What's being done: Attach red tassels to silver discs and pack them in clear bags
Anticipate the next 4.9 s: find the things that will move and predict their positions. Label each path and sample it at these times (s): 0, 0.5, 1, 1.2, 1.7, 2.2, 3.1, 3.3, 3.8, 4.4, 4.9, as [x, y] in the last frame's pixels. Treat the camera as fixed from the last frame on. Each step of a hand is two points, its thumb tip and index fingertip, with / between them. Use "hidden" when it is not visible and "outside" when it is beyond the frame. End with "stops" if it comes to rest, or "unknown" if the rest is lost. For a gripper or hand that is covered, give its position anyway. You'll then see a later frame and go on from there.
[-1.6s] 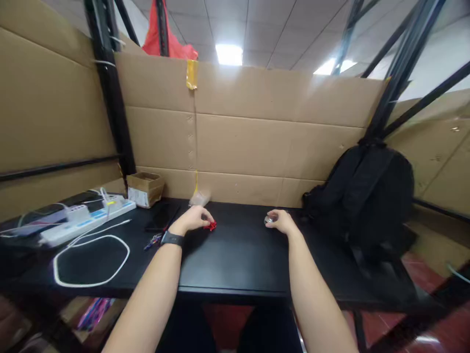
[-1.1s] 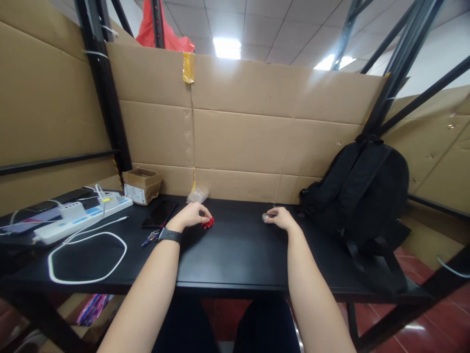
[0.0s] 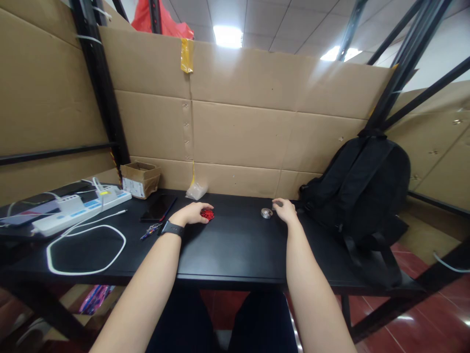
small clear plastic bag: hidden [269, 190] [230, 203] [229, 206] [230, 205] [231, 207] [204, 191] [203, 191] [212, 194] [208, 195] [208, 195]
left hand: [207, 222]/[214, 209] [217, 207]/[217, 198] [228, 199]/[230, 196] [228, 201]/[228, 198] [228, 199]/[229, 204] [229, 202]/[230, 202] [200, 199]/[201, 198] [197, 202]/[202, 198] [208, 200]/[214, 192] [191, 252]/[197, 246] [191, 251]/[197, 242]
right hand: [275, 205]/[272, 203] [270, 195]/[270, 190] [239, 204]/[240, 194] [238, 205]/[239, 194] [240, 204]/[244, 188] [241, 203]/[244, 188] [247, 198]/[250, 187] [249, 198]/[250, 189] [262, 205]/[260, 200] [277, 257]/[272, 246] [278, 257]/[273, 245]

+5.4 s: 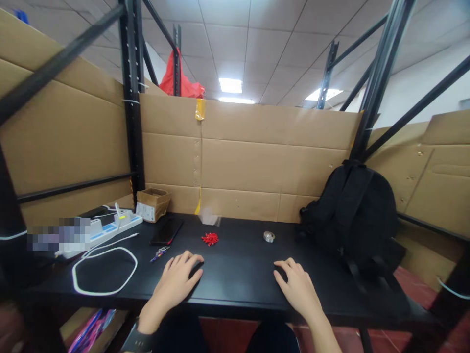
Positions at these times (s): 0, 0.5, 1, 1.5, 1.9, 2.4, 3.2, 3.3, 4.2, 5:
small red tassel: hidden hidden hidden hidden [214, 238] [216, 239] [239, 240] [239, 240] [239, 247] [242, 245]
left hand: [199, 269]/[203, 263] [200, 270]/[204, 259] [218, 223]/[218, 222] [212, 241]/[214, 236] [215, 242]/[215, 239] [216, 234]/[216, 235] [239, 241]/[239, 240] [241, 241]/[239, 242] [239, 247]/[237, 249] [241, 244]/[239, 247]
right hand: [278, 271]/[274, 266] [279, 265]/[277, 264] [268, 233]/[265, 226] [267, 239]/[265, 230] stops

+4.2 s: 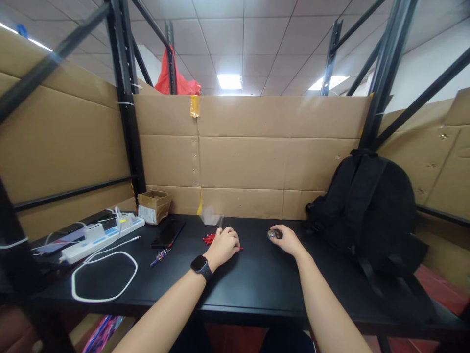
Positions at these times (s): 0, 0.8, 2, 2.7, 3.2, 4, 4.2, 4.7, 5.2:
silver disc: hidden hidden hidden [271, 236] [271, 237] [245, 229] [243, 230] [242, 232] [242, 234]
small red tassel: [241, 248] [244, 247] [241, 239] [243, 240] [241, 240] [242, 230] stops
left hand: [241, 249]/[239, 251] [243, 245]/[242, 249] [240, 239]/[240, 242] [242, 240]/[241, 241] [241, 237]/[240, 240] [240, 231]/[241, 232] stops
right hand: [273, 238]/[270, 231] [273, 239]/[270, 231] [273, 240]/[270, 234] [272, 237]/[271, 234] [274, 236]/[272, 231] [245, 239]/[248, 224] [243, 239]/[246, 226] [242, 241]/[245, 229] [245, 235]/[245, 235]

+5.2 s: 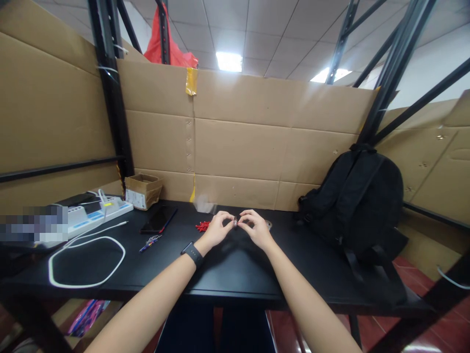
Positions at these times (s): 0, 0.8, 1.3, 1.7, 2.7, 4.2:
silver disc: [236, 223] [245, 224] [250, 222] [250, 223] hidden hidden
silver disc: hidden hidden hidden [264, 225] [248, 217] [234, 223]
small red tassel: [235, 222] [247, 221] [251, 218] [250, 218] hidden hidden
small red tassel: hidden hidden [208, 225] [208, 225] [232, 219] [233, 222]
left hand: [233, 220]/[235, 220] [222, 214]/[227, 211] [205, 227]/[209, 224] [206, 227]/[208, 225] [231, 221]/[233, 220] [234, 221]/[235, 223]
right hand: [240, 223]/[239, 224] [250, 220]/[249, 221] [255, 217]/[255, 215] [267, 226]/[267, 218] [249, 225]/[250, 212] [233, 231]/[237, 218]

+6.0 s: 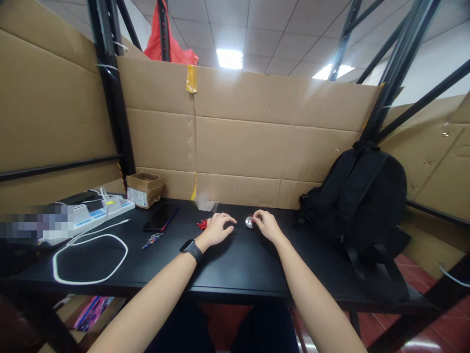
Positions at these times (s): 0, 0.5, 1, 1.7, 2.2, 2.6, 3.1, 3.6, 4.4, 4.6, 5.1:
silver disc: [242, 231] [244, 233] [235, 231] [236, 224] [236, 225] [234, 225] [233, 224] [233, 221] [237, 214] stops
silver disc: hidden hidden hidden hidden hidden hidden hidden hidden [265, 223] [265, 222] [251, 218]
small red tassel: [241, 228] [243, 230] [234, 227] [234, 221] [236, 221] [234, 220] [234, 221] [234, 216] [237, 209] stops
small red tassel: hidden hidden hidden hidden hidden hidden hidden hidden [212, 228] [212, 227] [221, 218]
left hand: [233, 228]/[237, 224] [241, 240]/[248, 234] [236, 233]/[239, 234] [233, 237]/[238, 228] [233, 236]/[239, 228] [209, 224]/[213, 216] [212, 220]/[214, 217] [210, 221]/[213, 219] [211, 232]/[212, 228] [211, 231]/[211, 230] [222, 218]/[221, 220]
right hand: [254, 219]/[253, 220] [243, 225]/[243, 221] [256, 218]/[251, 210] [247, 224]/[243, 220] [246, 225]/[243, 218] [258, 226]/[256, 215] [242, 230]/[234, 223] [242, 229]/[234, 222] [267, 228]/[264, 218] [266, 228]/[264, 218] unknown

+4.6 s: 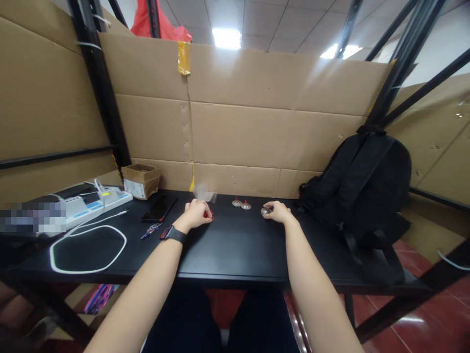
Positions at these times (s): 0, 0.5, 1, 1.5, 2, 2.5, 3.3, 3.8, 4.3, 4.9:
silver disc: [264, 211] [251, 208] [232, 203] [229, 204] [227, 204] [228, 204] [229, 204] [228, 204] [229, 204] [234, 208]
small red tassel: [211, 217] [220, 207] [228, 204] [226, 205] [226, 204] [226, 204] [227, 204] [226, 204] [227, 204] hidden
left hand: [211, 220]/[211, 219] [221, 208]/[220, 210] [227, 205]/[229, 207] [227, 205]/[227, 208] [225, 206]/[225, 207] [227, 205]/[228, 205] [226, 207]/[228, 205] [227, 206]/[228, 206] [228, 207]/[227, 208] [231, 212]/[231, 213]

